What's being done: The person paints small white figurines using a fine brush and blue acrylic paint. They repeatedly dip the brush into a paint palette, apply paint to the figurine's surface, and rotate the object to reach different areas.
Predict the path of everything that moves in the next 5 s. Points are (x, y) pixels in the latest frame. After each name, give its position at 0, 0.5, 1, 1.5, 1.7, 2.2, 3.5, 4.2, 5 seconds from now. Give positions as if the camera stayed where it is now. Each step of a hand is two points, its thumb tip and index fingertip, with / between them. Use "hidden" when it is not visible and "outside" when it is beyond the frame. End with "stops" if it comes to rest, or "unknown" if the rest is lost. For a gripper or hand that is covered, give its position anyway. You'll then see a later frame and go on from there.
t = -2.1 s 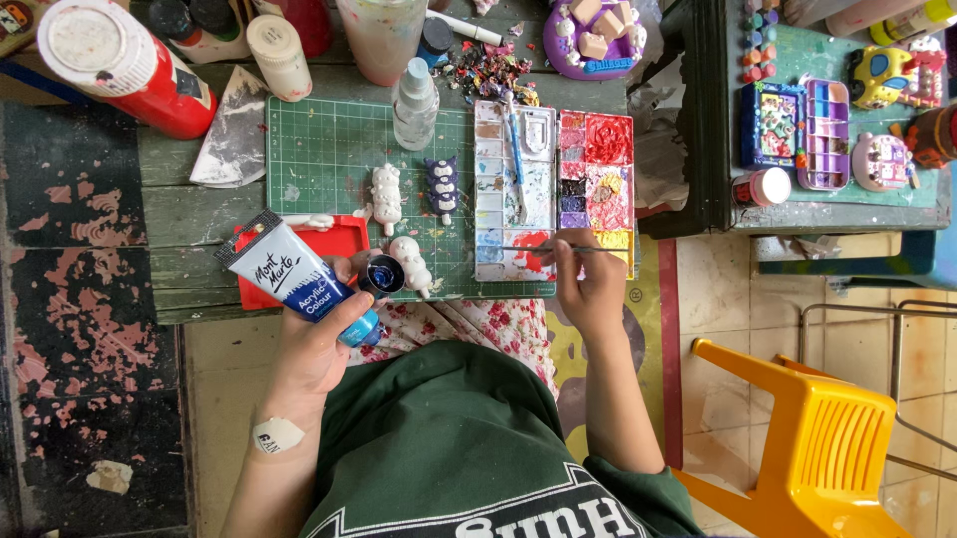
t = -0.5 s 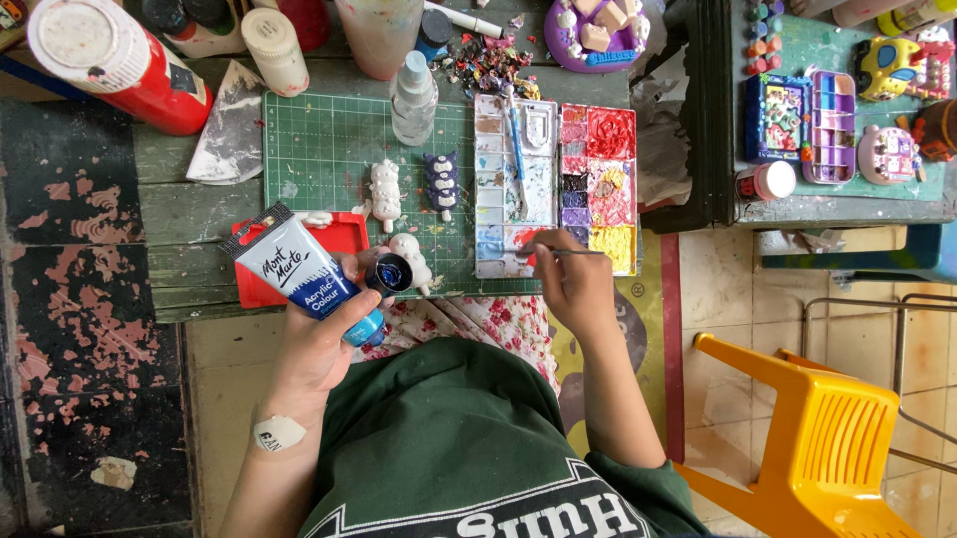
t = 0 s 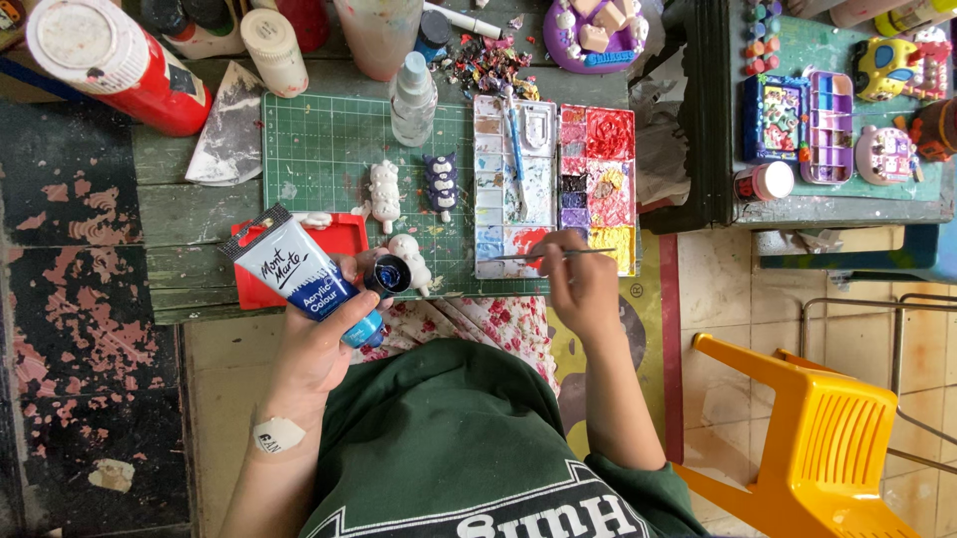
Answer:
fine paintbrush: (552, 254) (577, 240) (579, 242) (575, 244) (573, 244) (575, 243) (563, 251) (569, 250) (557, 255)
right hand: (552, 242)/(543, 251) (581, 229)/(567, 236) (582, 231)/(568, 238) (578, 233)/(563, 239) (576, 234)/(561, 242) (576, 232)/(563, 238) (562, 244)/(550, 246) (574, 241)/(560, 244) (555, 249)/(552, 243)

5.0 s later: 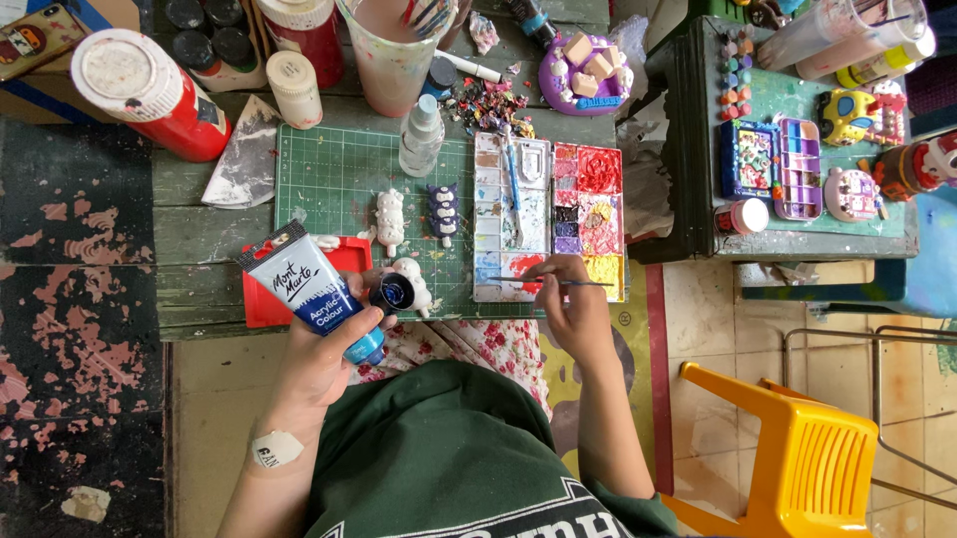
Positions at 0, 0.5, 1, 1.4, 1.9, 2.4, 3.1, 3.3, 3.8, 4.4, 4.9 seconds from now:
right hand: (548, 275)/(545, 270) (537, 278)/(537, 269) (534, 266)/(538, 258) (534, 274)/(533, 266) (555, 273)/(553, 262) (571, 267)/(572, 259) (557, 298)/(559, 286) (561, 293)/(562, 286) (560, 290)/(559, 279) (562, 267)/(568, 261) (562, 278)/(564, 271)

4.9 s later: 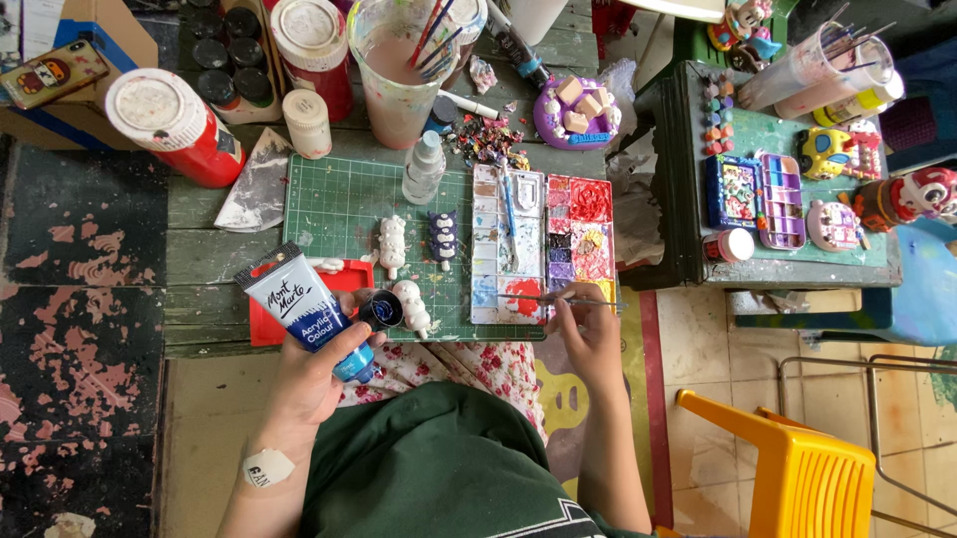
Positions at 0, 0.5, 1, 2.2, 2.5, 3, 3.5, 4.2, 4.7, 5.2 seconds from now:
blue acrylic paint tube: (302, 309) (306, 309) (331, 305) (369, 307) (368, 307) (351, 303) (291, 309) stops
black paint tube cap: (383, 309) (388, 311) (406, 317) (443, 327) (441, 329) (425, 321) (365, 316) stops
fine paintbrush: (561, 299) (565, 308) (593, 316) (545, 362) (536, 361) (596, 351) (559, 321) stops
left hand: (362, 332)/(348, 307) (367, 335)/(355, 310) (383, 325)/(382, 301) (418, 335)/(412, 316) (416, 334)/(409, 317) (397, 330)/(395, 307) (340, 324)/(338, 309) stops
right hand: (557, 303)/(559, 296) (561, 311)/(564, 308) (606, 315)/(602, 313) (533, 351)/(544, 344) (531, 353)/(538, 348) (589, 345)/(588, 343) (563, 326)/(565, 316) (564, 324)/(566, 315) (566, 320)/(569, 313) (559, 329)/(563, 323)

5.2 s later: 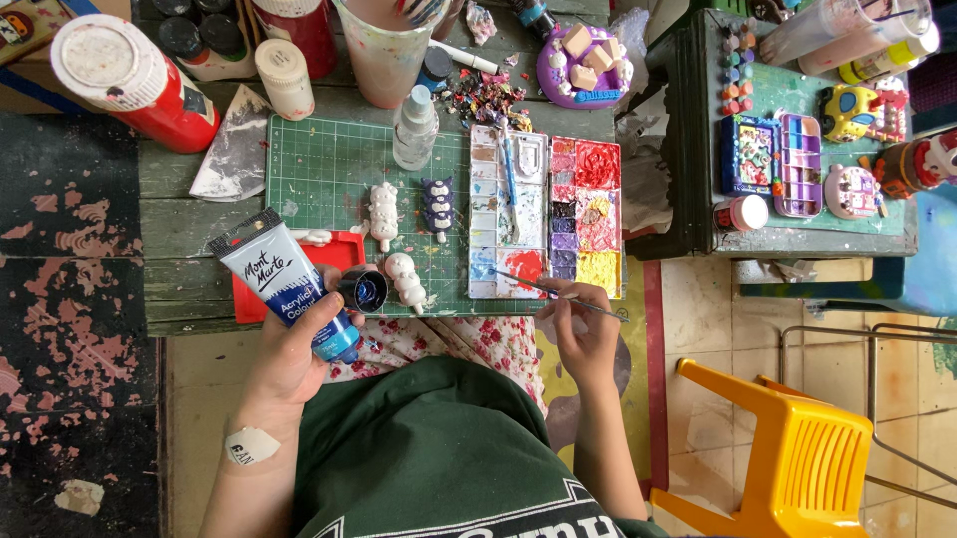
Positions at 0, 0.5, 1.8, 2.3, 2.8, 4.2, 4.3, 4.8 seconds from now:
fine paintbrush: (559, 294) (544, 286) (543, 282) (547, 273) (539, 276) (553, 279) (561, 277) (550, 274)
right hand: (560, 301)/(564, 295) (556, 288)/(559, 283) (545, 278)/(542, 276) (550, 266)/(546, 266) (537, 272)/(533, 268) (553, 276)/(548, 273) (558, 270)/(552, 271) (551, 268)/(545, 267)

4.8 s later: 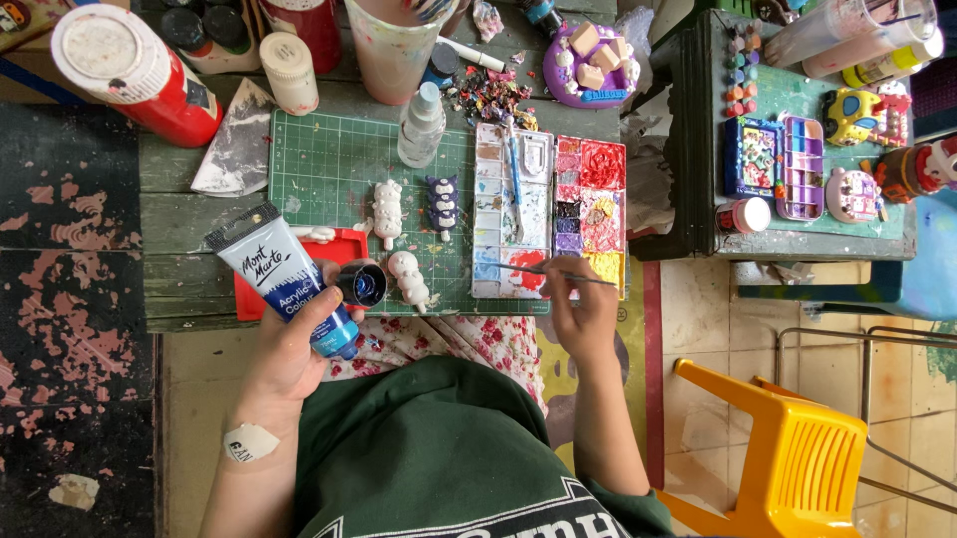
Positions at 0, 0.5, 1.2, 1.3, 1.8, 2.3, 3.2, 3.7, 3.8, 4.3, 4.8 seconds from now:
left hand: (335, 294)/(333, 274) (332, 295)/(330, 273) (328, 295)/(326, 275) (326, 295)/(323, 274) (327, 289)/(325, 269) (329, 271)/(325, 249) (336, 281)/(340, 264) (337, 287)/(340, 269) (332, 285)/(335, 267) (339, 290)/(344, 267) (332, 281)/(343, 260)
right hand: (553, 268)/(548, 266) (544, 269)/(540, 264) (527, 275)/(525, 270) (539, 265)/(534, 264) (555, 266)/(549, 262) (542, 271)/(537, 272) (567, 264)/(561, 263) (564, 261)/(557, 262) (561, 262)/(555, 265) (564, 256)/(561, 254) (564, 260)/(561, 259)

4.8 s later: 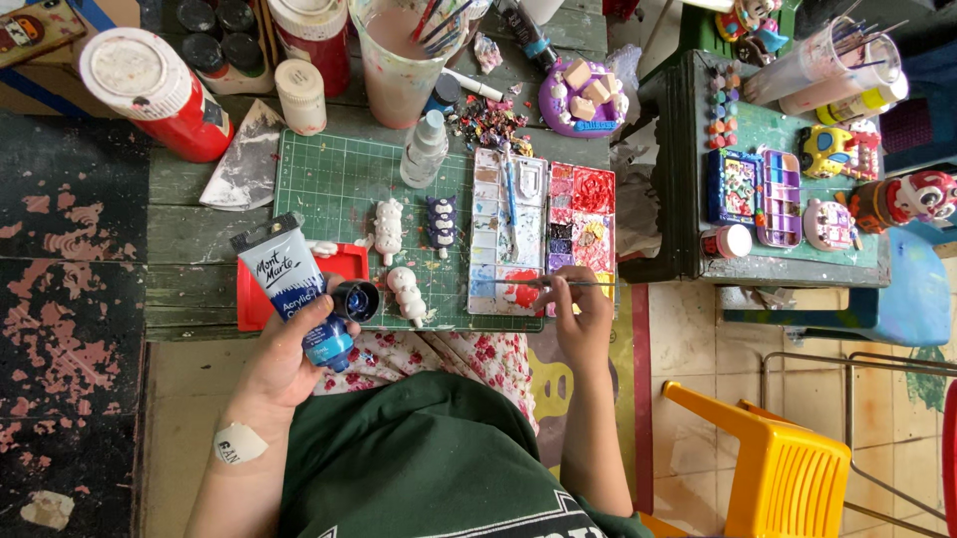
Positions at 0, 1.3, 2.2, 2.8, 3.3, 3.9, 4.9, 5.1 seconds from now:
blue acrylic paint tube: (292, 285) (337, 302) (307, 293) (301, 299) (359, 298) (364, 300) (366, 302) (355, 297)
black paint tube cap: (357, 300) (405, 316) (377, 305) (376, 313) (424, 322) (430, 325) (430, 326) (422, 318)
fine paintbrush: (553, 282) (592, 310) (552, 302) (579, 315) (593, 358) (526, 378) (531, 328) (549, 329)
left hand: (329, 296)/(340, 275) (384, 319)/(385, 295) (354, 309)/(357, 287) (351, 318)/(351, 295) (397, 319)/(403, 303) (399, 321)/(406, 303) (402, 326)/(406, 309) (395, 320)/(401, 300)
right hand: (557, 280)/(554, 279) (596, 310)/(600, 306) (556, 304)/(559, 297) (577, 316)/(584, 314) (599, 356)/(599, 346) (525, 369)/(529, 362) (550, 325)/(542, 321) (567, 324)/(558, 324)

